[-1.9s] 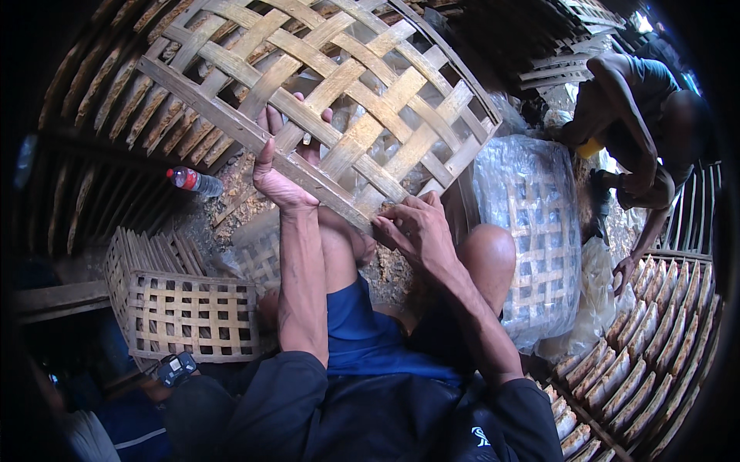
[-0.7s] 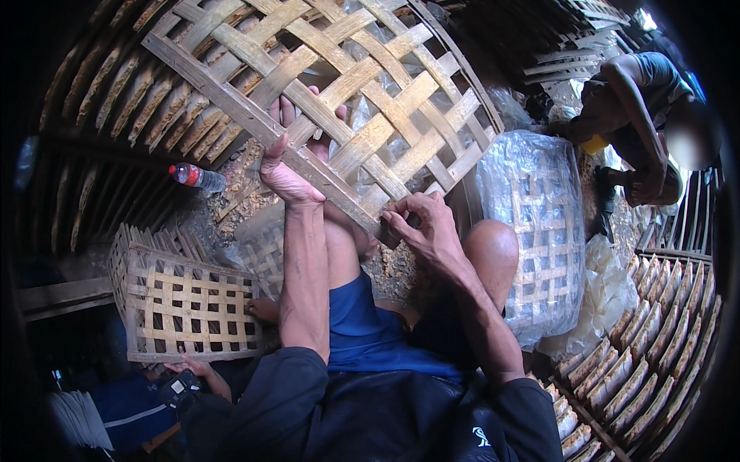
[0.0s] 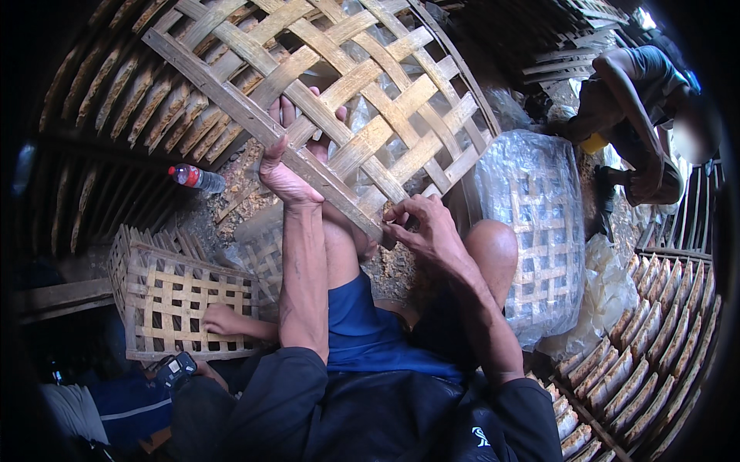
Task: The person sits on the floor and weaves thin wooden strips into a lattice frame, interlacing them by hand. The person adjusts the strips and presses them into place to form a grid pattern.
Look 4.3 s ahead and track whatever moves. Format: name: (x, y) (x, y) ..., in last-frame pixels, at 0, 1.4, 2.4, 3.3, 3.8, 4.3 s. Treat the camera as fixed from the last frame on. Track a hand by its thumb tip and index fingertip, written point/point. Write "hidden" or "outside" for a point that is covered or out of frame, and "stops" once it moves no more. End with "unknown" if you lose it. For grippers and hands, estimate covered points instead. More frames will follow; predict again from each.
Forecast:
woven bamboo lattice frame: (340, 88) (335, 72) (315, 85) (335, 85) (344, 74) (368, 63)
left hand: (287, 137)/(282, 90) (296, 141)/(293, 92) (284, 145)/(274, 101) (277, 148)/(272, 98) (273, 138)/(283, 93) (303, 141)/(326, 91)
right hand: (388, 227)/(390, 218) (387, 230)/(394, 221) (409, 235)/(398, 215) (396, 189)/(397, 177) (356, 189)/(352, 173) (334, 159)/(322, 159)

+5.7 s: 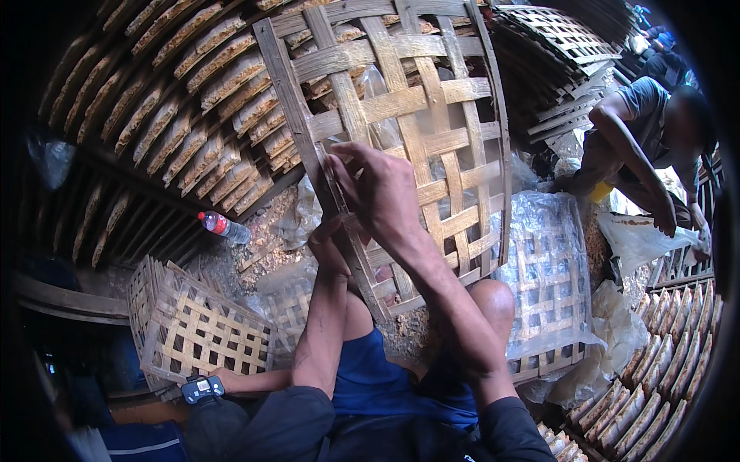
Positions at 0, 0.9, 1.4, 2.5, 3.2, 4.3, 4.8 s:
woven bamboo lattice frame: (402, 141) (391, 149) (383, 151) (362, 164) (358, 159) (389, 150) (404, 154)
left hand: (336, 217)/(342, 181) (314, 219)/(337, 177) (294, 185)/(311, 196) (280, 195)/(298, 201) (349, 192)/(343, 156) (307, 199)/(354, 178) (328, 200)/(368, 180)
right hand: (334, 162)/(338, 151) (507, 148)/(506, 151) (515, 149)/(509, 138) (501, 177)/(511, 169) (387, 220)/(391, 205) (352, 215)/(343, 193) (363, 212)/(356, 189)

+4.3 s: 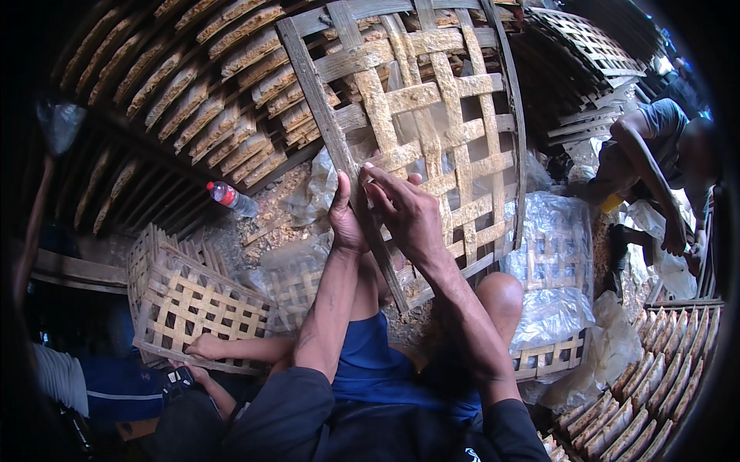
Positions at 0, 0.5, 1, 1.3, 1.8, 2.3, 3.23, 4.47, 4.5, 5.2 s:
woven bamboo lattice frame: (419, 133) (433, 138) (439, 141) (445, 144) (449, 146) (449, 148) (457, 151) (469, 160) stops
left hand: (330, 173)/(378, 157) (352, 176)/(393, 160) (358, 177)/(397, 168) (363, 181)/(400, 169) (370, 183)/(389, 160) (371, 185)/(395, 166) (382, 189)/(404, 182) (388, 204)/(418, 194) (388, 203)/(417, 193) (390, 200)/(411, 194)
right hand: (375, 193)/(370, 170) (387, 192)/(382, 168) (395, 180)/(394, 169) (393, 184)/(389, 166) (390, 162)/(393, 148) (389, 156)/(392, 141) (390, 103)/(394, 92) (404, 99)/(406, 85) stops

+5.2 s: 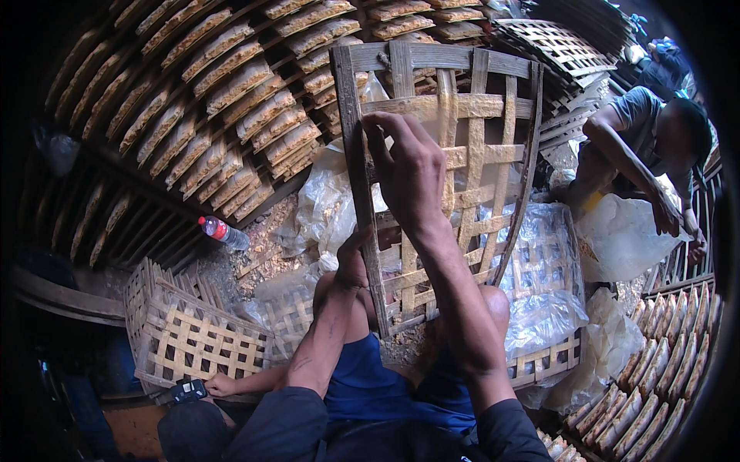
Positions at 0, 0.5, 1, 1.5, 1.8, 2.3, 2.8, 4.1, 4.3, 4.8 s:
woven bamboo lattice frame: (442, 176) (441, 176) (442, 177) (442, 178) (436, 177) (423, 173) (424, 173) (416, 166) (421, 166) (424, 170)
left hand: (369, 226)/(390, 219) (371, 227)/(389, 216) (368, 225)/(410, 201) (370, 227)/(407, 201) (371, 227)/(409, 204) (354, 219)/(386, 195) (357, 217)/(377, 193) (337, 220)/(361, 188) (354, 225)/(359, 189) (356, 223)/(369, 192)
right hand: (372, 133)/(374, 121) (373, 133)/(374, 121) (394, 76)/(394, 50) (402, 79)/(408, 77) (445, 108)/(437, 113) (404, 200)/(398, 187) (366, 195)/(357, 162) (353, 201)/(357, 189) (352, 194)/(358, 183) (359, 191)/(365, 182)

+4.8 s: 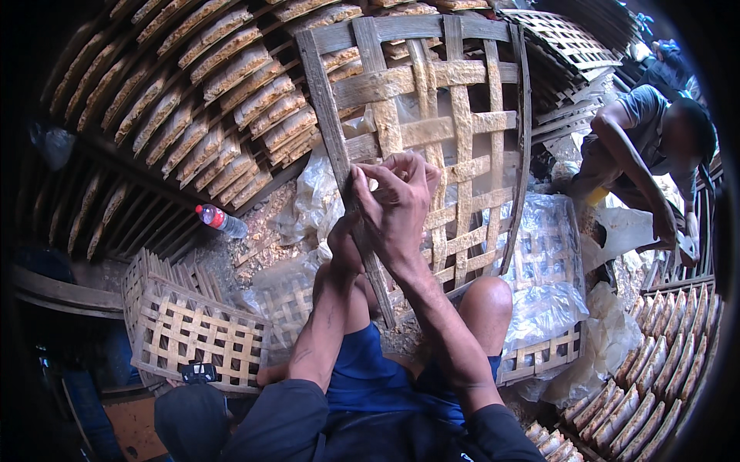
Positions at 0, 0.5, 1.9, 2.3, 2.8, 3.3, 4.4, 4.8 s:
woven bamboo lattice frame: (425, 156) (426, 157) (426, 159) (426, 158) (419, 159) (414, 153) (412, 153) (404, 157)
left hand: (355, 209)/(369, 178) (354, 210)/(360, 181) (354, 212)/(366, 181) (347, 214)/(364, 180) (350, 207)/(379, 186) (346, 204)/(382, 175) (340, 204)/(371, 185) (339, 203)/(375, 171)
right hand: (358, 176)/(365, 167) (358, 175)/(364, 167) (359, 189)/(361, 174) (363, 186)/(366, 175) (379, 212)/(376, 192) (385, 243)/(386, 235) (377, 206)/(383, 204) (390, 246)/(384, 233)

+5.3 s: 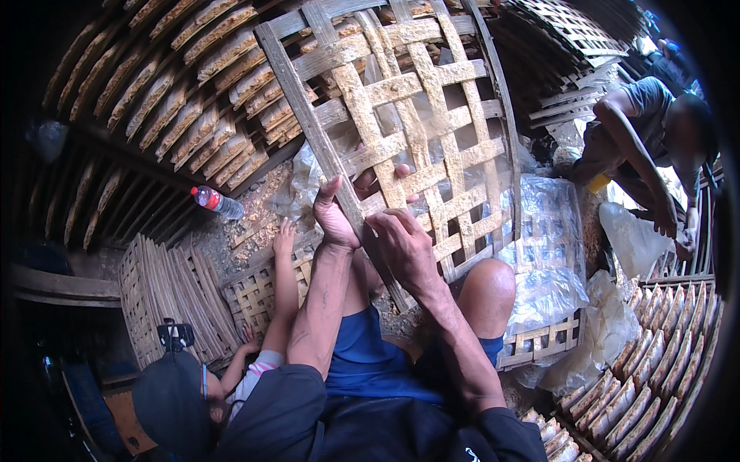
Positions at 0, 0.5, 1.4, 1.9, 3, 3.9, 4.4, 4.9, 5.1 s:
left hand: (325, 175)/(368, 143) (331, 178)/(371, 145) (307, 173)/(360, 143) (296, 177)/(346, 140) (300, 177)/(353, 141) (313, 179)/(355, 142) (302, 179)/(355, 142) stops
right hand: (373, 233)/(376, 218) (366, 226)/(366, 209) (404, 209)/(399, 202) (379, 245)/(373, 232) (367, 237)/(362, 215) (399, 213)/(404, 210) (373, 244)/(365, 222) (367, 228)/(369, 219) (368, 226)/(372, 219)

